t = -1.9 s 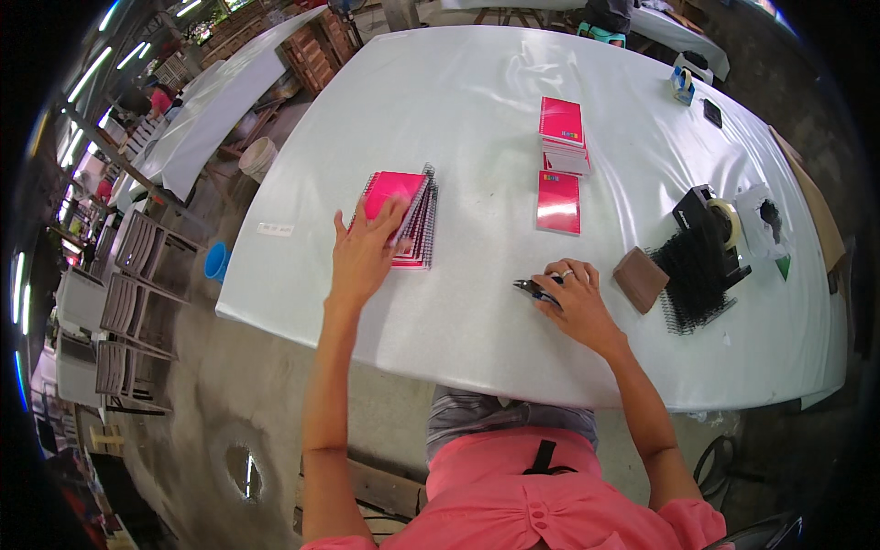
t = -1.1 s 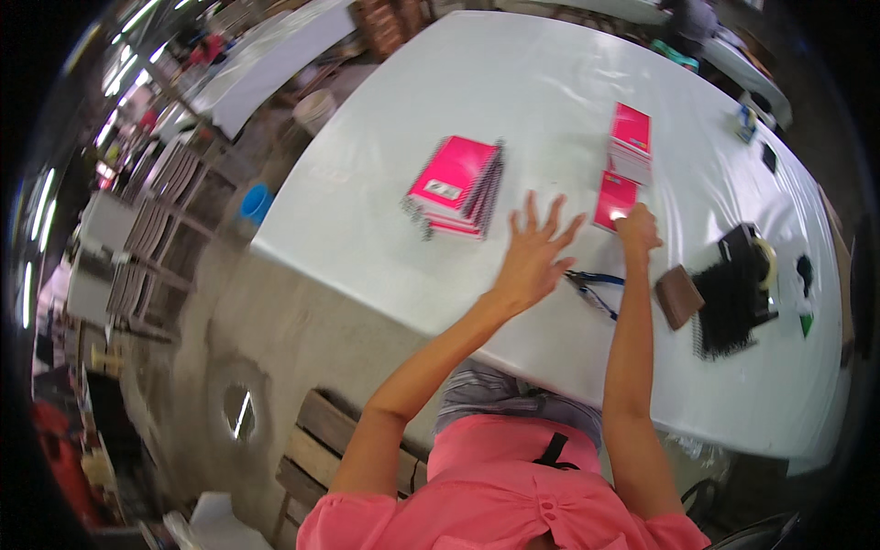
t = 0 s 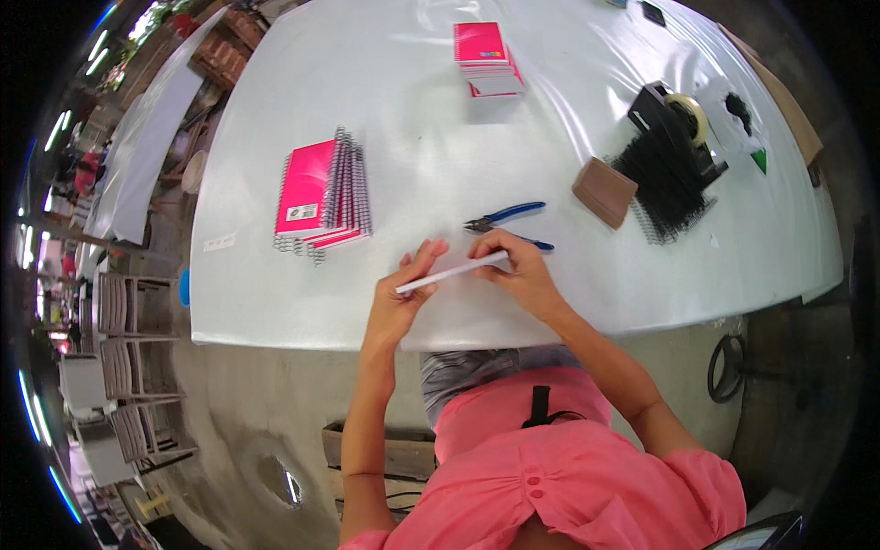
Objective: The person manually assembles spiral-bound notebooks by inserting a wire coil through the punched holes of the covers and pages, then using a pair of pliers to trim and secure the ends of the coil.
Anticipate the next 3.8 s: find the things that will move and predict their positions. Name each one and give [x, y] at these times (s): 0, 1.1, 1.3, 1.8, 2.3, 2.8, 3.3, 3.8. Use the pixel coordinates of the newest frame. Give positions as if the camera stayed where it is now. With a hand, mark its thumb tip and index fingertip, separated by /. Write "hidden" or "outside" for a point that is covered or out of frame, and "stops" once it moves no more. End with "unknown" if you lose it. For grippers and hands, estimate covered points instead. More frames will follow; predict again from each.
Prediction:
brown square pad: [604, 191] [604, 191] [604, 191] [604, 191] [604, 191] [604, 191] [567, 195] [533, 225]
pink notebook: [452, 272] [467, 267] [469, 266] [473, 265] [470, 265] [470, 264] [465, 280] [468, 289]
black wire coil: hidden hidden hidden [608, 187] [539, 231] [500, 243] [533, 263] [534, 279]
left hand: [437, 290]/[430, 236] [469, 268]/[474, 226] [465, 268]/[476, 224] [466, 264]/[471, 215] [473, 262]/[466, 216] [470, 259]/[469, 215] [478, 289]/[479, 247] [472, 296]/[475, 246]
right hand: [476, 272]/[479, 256] [595, 178]/[602, 178] [603, 165]/[607, 168] [595, 170]/[593, 167] [502, 246]/[496, 233] [507, 246]/[506, 236] [557, 226]/[553, 199] [550, 249]/[519, 237]

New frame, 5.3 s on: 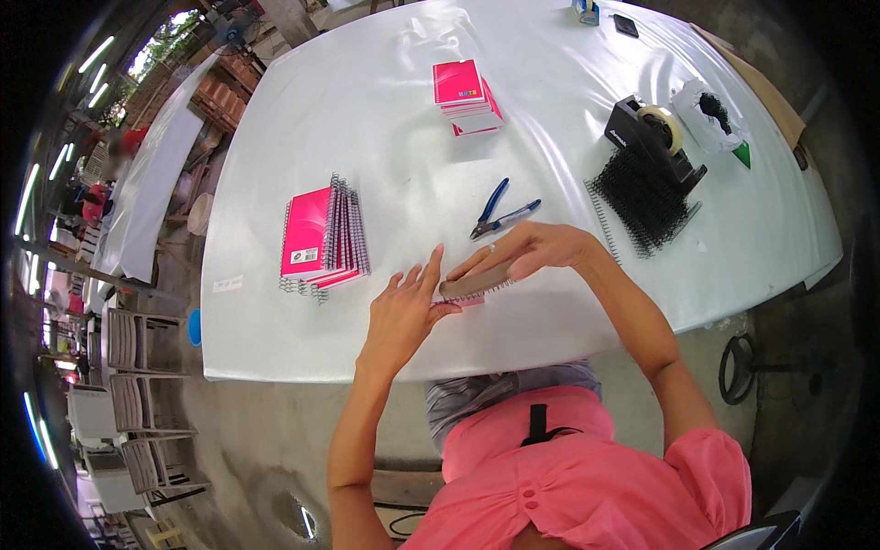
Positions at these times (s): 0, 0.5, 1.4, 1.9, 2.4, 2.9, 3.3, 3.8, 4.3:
blue-handled cutting pliers: [498, 216] [498, 216] [498, 216] [498, 216] [494, 217] [461, 262] [435, 333] [428, 338] [508, 247]
brown square pad: [477, 279] [454, 275] [434, 270] [533, 176] [555, 177] stops
pink notebook: [454, 300] [441, 299] [450, 292] [458, 292] [406, 262] [402, 277] [399, 281] [394, 280] [323, 231]
black wire coil: [481, 291] [487, 285] [461, 282] [462, 287] [406, 262] [412, 279] [407, 278] [401, 275] [323, 226]
left hand: [459, 313]/[437, 245] [443, 305]/[410, 235] [440, 296]/[386, 241] [428, 299]/[424, 254] [414, 294]/[397, 257] [432, 308]/[397, 276] [420, 313]/[386, 281] [416, 305]/[379, 278] [335, 272]/[291, 225]
right hand: [501, 285]/[469, 278] [479, 279]/[450, 273] [457, 279]/[435, 270] [535, 196]/[521, 175] [513, 217]/[485, 193] [478, 265]/[471, 236] [448, 334]/[442, 304] [441, 330]/[451, 326] [429, 247]/[421, 212]

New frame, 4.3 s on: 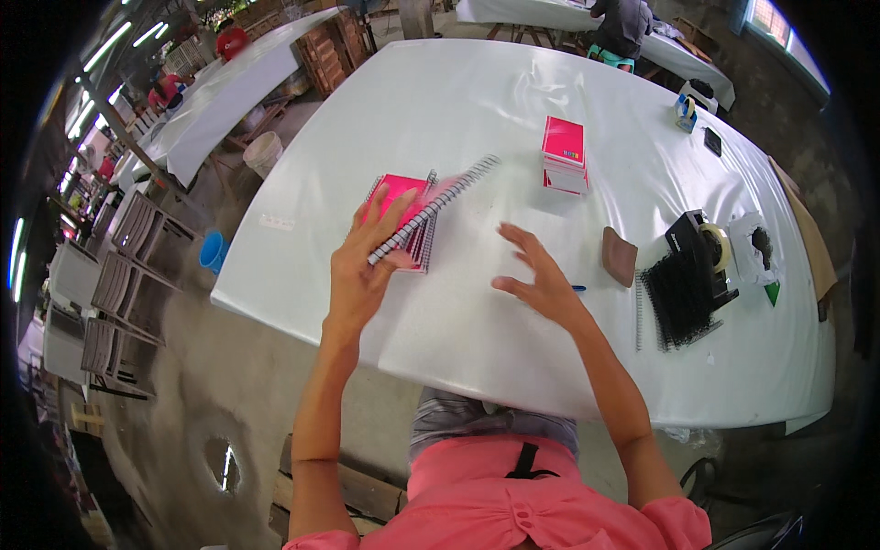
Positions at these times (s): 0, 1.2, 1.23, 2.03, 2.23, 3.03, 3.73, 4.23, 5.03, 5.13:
brown square pad: [619, 257] [618, 236] [622, 232] [604, 237] [615, 240] stops
pink notebook: [424, 213] [377, 207] [378, 206] [393, 204] stops
pink notebook: [564, 139] [564, 139] [564, 139] [564, 139] [569, 141] [538, 270] [492, 324] [517, 328] stops
black wire coil: [639, 311] [639, 311] [639, 311] [639, 311] [639, 311] [639, 311] [639, 311] [639, 311] [586, 329] [585, 331]
left hand: [425, 254]/[404, 193] [362, 217]/[354, 199] [361, 216]/[352, 198] [494, 303]/[499, 256] [503, 315]/[504, 272] [489, 290]/[482, 245] [487, 334]/[461, 262] [514, 336]/[535, 293] [516, 331]/[530, 299] [518, 331]/[530, 299]
right hand: [501, 271]/[506, 238] [604, 233]/[606, 223] [606, 228]/[608, 220] [608, 216]/[619, 214] [568, 150]/[588, 156] [524, 298]/[534, 289] [499, 334]/[510, 321] [507, 338]/[516, 322] [554, 323]/[556, 314] [551, 327]/[553, 317]

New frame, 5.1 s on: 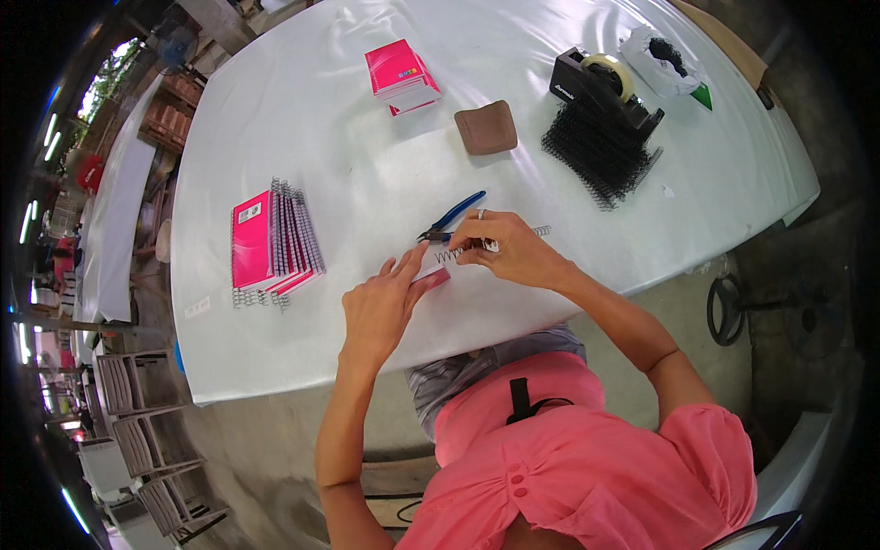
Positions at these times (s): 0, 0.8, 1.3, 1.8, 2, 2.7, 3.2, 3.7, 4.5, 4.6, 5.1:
blue-handled cutting pliers: [448, 225] [448, 225] [459, 227] [509, 221] stops
brown square pad: [485, 128] [485, 128] [485, 128] [445, 183] [447, 241] [427, 253] [408, 252] [420, 258] [405, 257] [411, 250] [434, 173]
pink notebook: [425, 283] [422, 280] [415, 286] [424, 282] [423, 281] [414, 277] [405, 281] [410, 284] [418, 283] [417, 284] [428, 285]
black wire coil: [492, 245] [493, 243] [476, 262] [489, 254] [488, 256] [451, 269] [418, 275] [411, 287] [390, 292] [386, 294] [382, 295]
left hand: [432, 279]/[425, 241] [431, 275]/[422, 234] [445, 287]/[445, 252] [434, 289]/[410, 227] [430, 289]/[396, 220] [427, 288]/[386, 209] [406, 287]/[364, 218] [409, 285]/[345, 231] [402, 287]/[353, 239] [400, 287]/[354, 239] [407, 300]/[398, 264]
right hand: [461, 257]/[457, 246] [454, 258]/[452, 246] [491, 240]/[487, 219] [475, 192]/[453, 184] [467, 256]/[439, 249] [448, 255]/[416, 249] [426, 254]/[398, 248] [429, 254]/[406, 249] [417, 263]/[394, 255] [422, 258]/[399, 249] [521, 236]/[511, 200]

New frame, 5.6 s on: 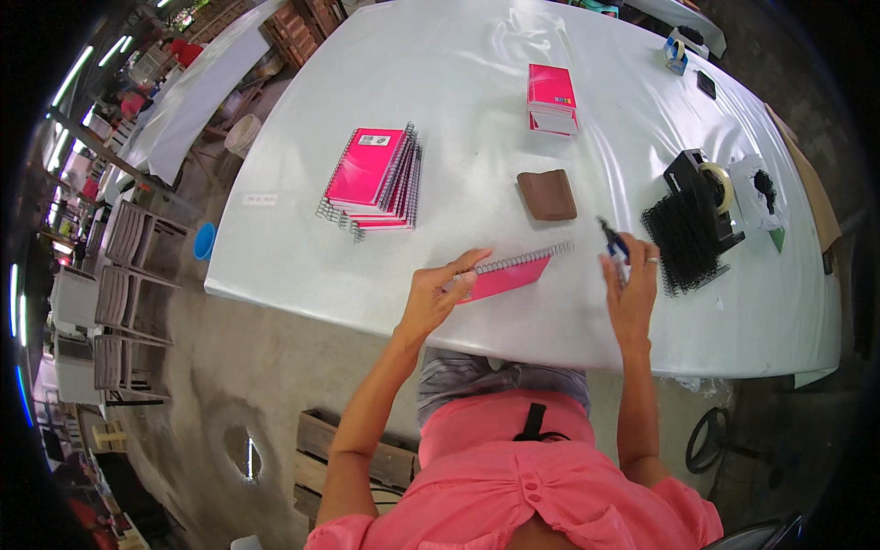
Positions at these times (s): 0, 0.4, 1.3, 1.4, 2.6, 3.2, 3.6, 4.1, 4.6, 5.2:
blue-handled cutting pliers: [615, 246] [489, 293] [542, 258] stops
pink notebook: [503, 278] [457, 240] [369, 156] [354, 119] [369, 164] [376, 158] [368, 159] stops
pink notebook: [551, 85] [551, 85] [551, 85] [551, 85] [551, 85] [551, 85] [578, 87] [505, 140] [495, 279] [496, 282]
black wire coil: [514, 261] [467, 234] [379, 166] [363, 128] [397, 154] [407, 140] [402, 149] stops
left hand: [477, 277]/[482, 249] [452, 267]/[445, 227] [412, 180]/[392, 131] [395, 158]/[378, 109] [347, 155]/[337, 140] [367, 150]/[368, 130] [329, 153]/[307, 116] [466, 172]/[405, 128] [484, 283]/[498, 252] [490, 286]/[506, 248]
right hand: [596, 267]/[610, 238] [483, 309]/[491, 273] [510, 215]/[499, 181] [487, 200]/[473, 168] [375, 181]/[394, 140] [377, 202]/[364, 182] [565, 95]/[593, 102] [518, 169]/[524, 171] [636, 210]/[641, 208] [640, 222]/[644, 219]

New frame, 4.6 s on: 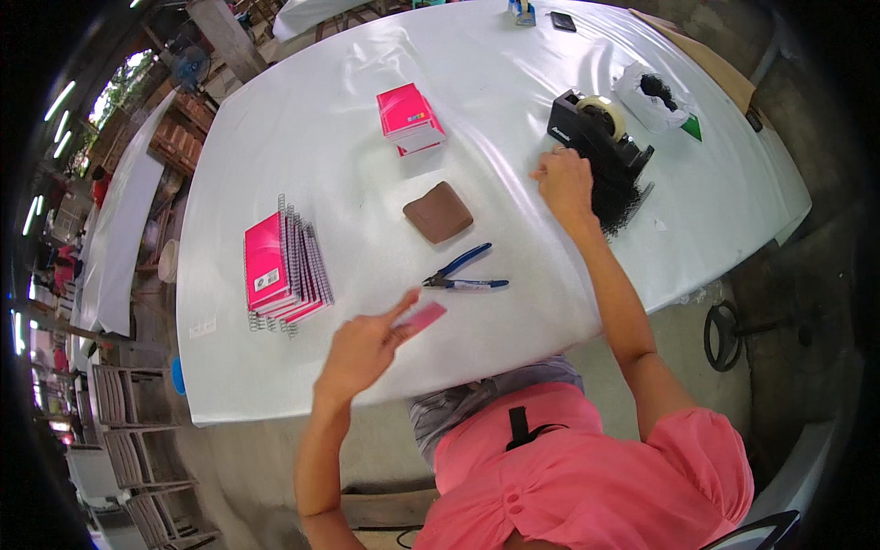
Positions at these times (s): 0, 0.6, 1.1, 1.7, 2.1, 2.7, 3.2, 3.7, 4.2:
brown square pad: [439, 213] [439, 213] [439, 213] [439, 213] [439, 213] [428, 276] [412, 281] [395, 286] [386, 289]
pink notebook: [414, 322] [420, 322] [421, 321] [418, 320] [414, 324] [404, 314] [398, 309] [395, 315] [387, 314]
black wire coil: hidden [533, 185] [477, 280] [480, 281] [463, 299] [467, 282] [438, 281] [433, 298] [420, 296]
left hand: [409, 328]/[410, 293] [419, 325]/[417, 285] [419, 320]/[419, 285] [418, 316]/[416, 277] [437, 325]/[436, 289] [418, 318]/[375, 258] [421, 308]/[370, 249] [402, 318]/[369, 259] [393, 317]/[336, 265]
right hand: [532, 181]/[536, 176] [537, 193]/[541, 188] [452, 303]/[450, 291] [451, 296]/[444, 285] [452, 289]/[448, 281] [439, 283]/[417, 283] [434, 281]/[404, 279] [423, 287]/[398, 283] [409, 288]/[384, 289]

